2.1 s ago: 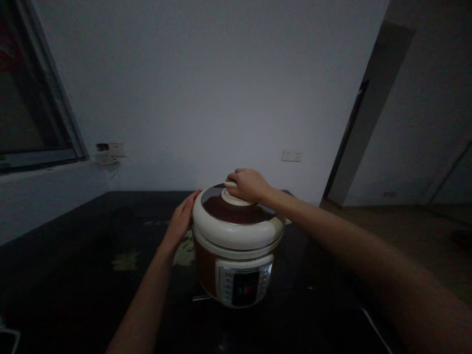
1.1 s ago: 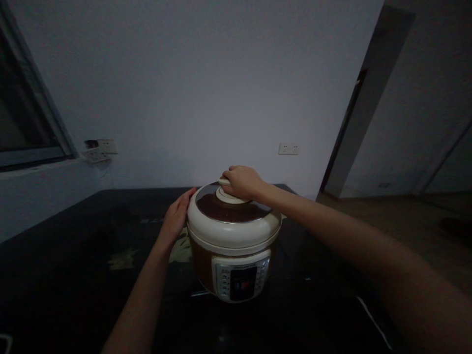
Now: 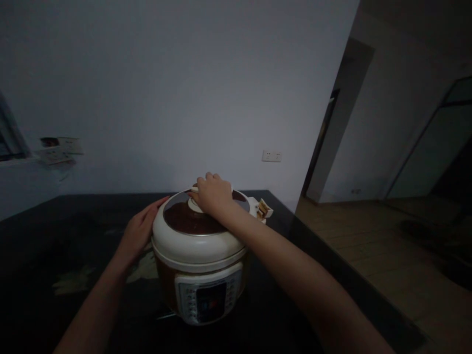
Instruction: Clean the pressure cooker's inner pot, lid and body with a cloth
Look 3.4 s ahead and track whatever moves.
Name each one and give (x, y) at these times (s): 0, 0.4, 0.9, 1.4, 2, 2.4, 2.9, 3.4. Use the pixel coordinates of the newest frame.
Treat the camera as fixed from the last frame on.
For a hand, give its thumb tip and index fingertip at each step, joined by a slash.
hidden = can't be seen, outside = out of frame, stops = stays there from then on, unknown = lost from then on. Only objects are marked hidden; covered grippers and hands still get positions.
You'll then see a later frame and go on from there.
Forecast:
right hand: (188, 193)/(199, 186) (195, 187)/(198, 185) (198, 187)/(200, 186) (191, 194)/(199, 188) (195, 188)/(200, 186) (197, 187)/(200, 187) (192, 190)/(199, 187) (191, 193)/(197, 189)

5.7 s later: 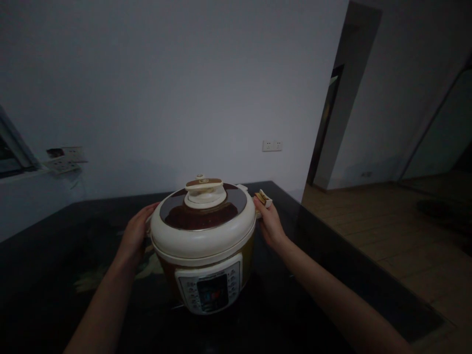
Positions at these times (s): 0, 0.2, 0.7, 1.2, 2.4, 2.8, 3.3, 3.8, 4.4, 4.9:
brown and cream pressure cooker: (205, 267) (205, 265) (204, 265) (216, 257) (275, 231) stops
pressure cooker lid: (204, 212) (203, 213) (203, 213) (215, 208) (274, 193) stops
right hand: (255, 199)/(256, 194) (253, 196)/(256, 193) (255, 193)/(256, 192) (263, 190)/(262, 193) (305, 180)/(305, 182) (306, 181)/(306, 183) (306, 181)/(306, 182) (317, 193)/(320, 188) (332, 324)/(320, 297) (320, 304)/(309, 282)

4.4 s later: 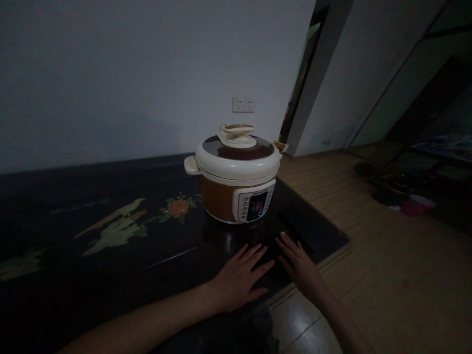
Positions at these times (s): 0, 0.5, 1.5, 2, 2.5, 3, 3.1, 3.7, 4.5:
left hand: (267, 295)/(275, 263) (260, 279)/(267, 253) (176, 253)/(184, 265) (183, 254)/(189, 264) (182, 255)/(189, 263) stops
right hand: (280, 256)/(274, 240) (274, 244)/(267, 230) (161, 324)/(170, 311) (163, 313)/(170, 309) (164, 305)/(168, 307) (165, 303)/(166, 306) (166, 302)/(166, 306) (165, 300)/(162, 304) (166, 300)/(166, 301)

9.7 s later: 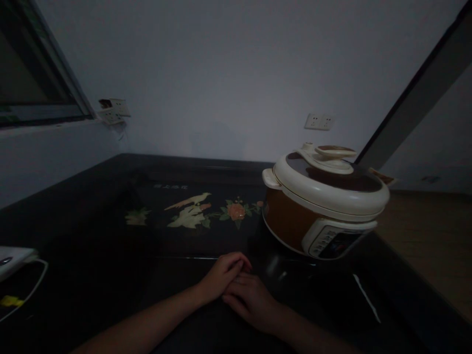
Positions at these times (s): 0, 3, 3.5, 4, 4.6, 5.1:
brown and cream pressure cooker: (320, 219) (293, 224) (244, 224) (236, 223) (235, 223) (231, 215)
pressure cooker lid: (331, 179) (300, 169) (243, 172) (237, 173) (236, 175) (232, 170)
left hand: (247, 260)/(251, 271) (239, 160)/(242, 162) (187, 162)/(195, 160) (186, 166)/(194, 164) (189, 168)/(196, 164) (185, 163)/(194, 166)
right hand: (224, 299)/(222, 304) (341, 176)/(340, 167) (289, 174)/(289, 170) (285, 175)/(283, 174) (286, 176)/(285, 174) (284, 173)/(280, 170)

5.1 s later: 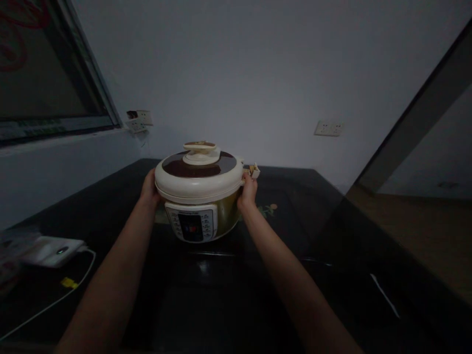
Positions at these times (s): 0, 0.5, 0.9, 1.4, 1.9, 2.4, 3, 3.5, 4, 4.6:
dark cloth with white edge: (357, 294) (357, 294) (357, 296) (303, 288) (194, 279) (192, 278) (189, 277) (190, 277) (190, 278) (186, 279)
right hand: (244, 171)/(245, 168) (314, 247)/(311, 241) (383, 294)/(381, 288) (336, 291)/(328, 285) (319, 290)/(313, 282) (318, 288)/(311, 281) (318, 288)/(310, 282) (318, 289)/(310, 282) (317, 286)/(309, 280) (276, 242)/(258, 250)

